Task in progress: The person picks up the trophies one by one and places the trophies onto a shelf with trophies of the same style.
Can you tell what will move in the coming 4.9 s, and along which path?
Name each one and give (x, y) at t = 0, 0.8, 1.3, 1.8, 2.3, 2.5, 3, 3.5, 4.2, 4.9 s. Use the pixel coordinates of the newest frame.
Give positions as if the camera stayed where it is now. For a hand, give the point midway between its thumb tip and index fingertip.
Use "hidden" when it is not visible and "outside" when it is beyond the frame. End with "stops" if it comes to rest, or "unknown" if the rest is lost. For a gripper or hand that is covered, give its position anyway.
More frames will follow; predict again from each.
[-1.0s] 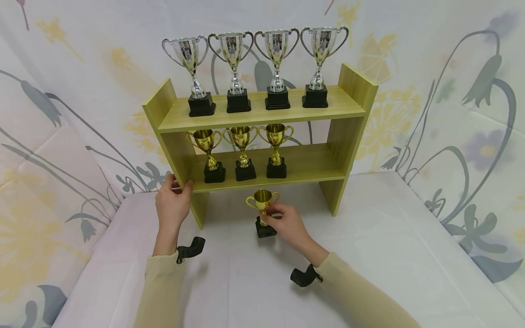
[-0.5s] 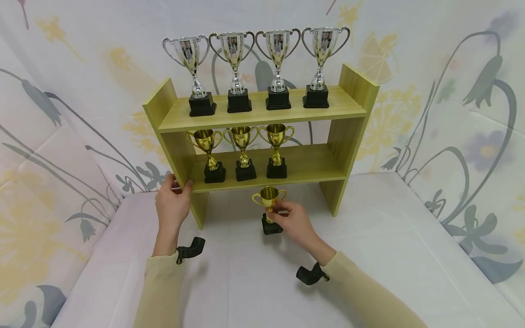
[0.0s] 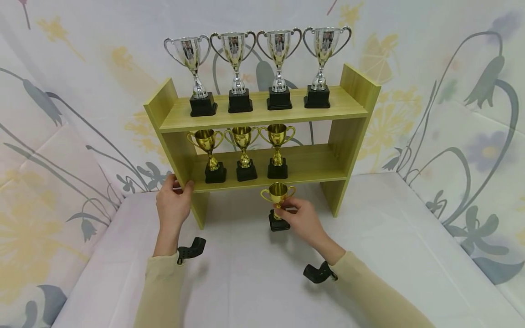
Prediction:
small gold trophy with black base: (278, 207) (291, 198) (301, 190) (308, 185) (317, 177) (319, 175) (321, 169) (323, 161) (325, 154) (323, 151)
right hand: (277, 208) (289, 198) (298, 190) (305, 185) (315, 178) (316, 176) (319, 170) (321, 162) (322, 154) (320, 151)

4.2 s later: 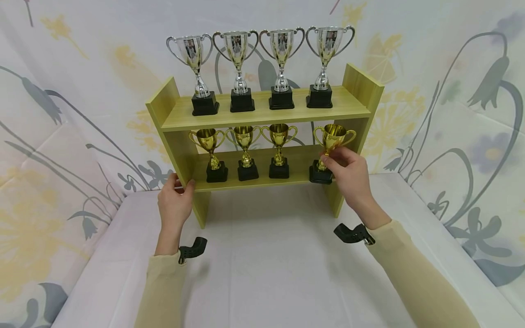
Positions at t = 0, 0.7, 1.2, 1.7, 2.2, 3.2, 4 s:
small gold trophy with black base: (327, 154) (325, 151) (323, 152) (318, 150) (315, 149) stops
right hand: (324, 154) (322, 151) (320, 152) (316, 151) stops

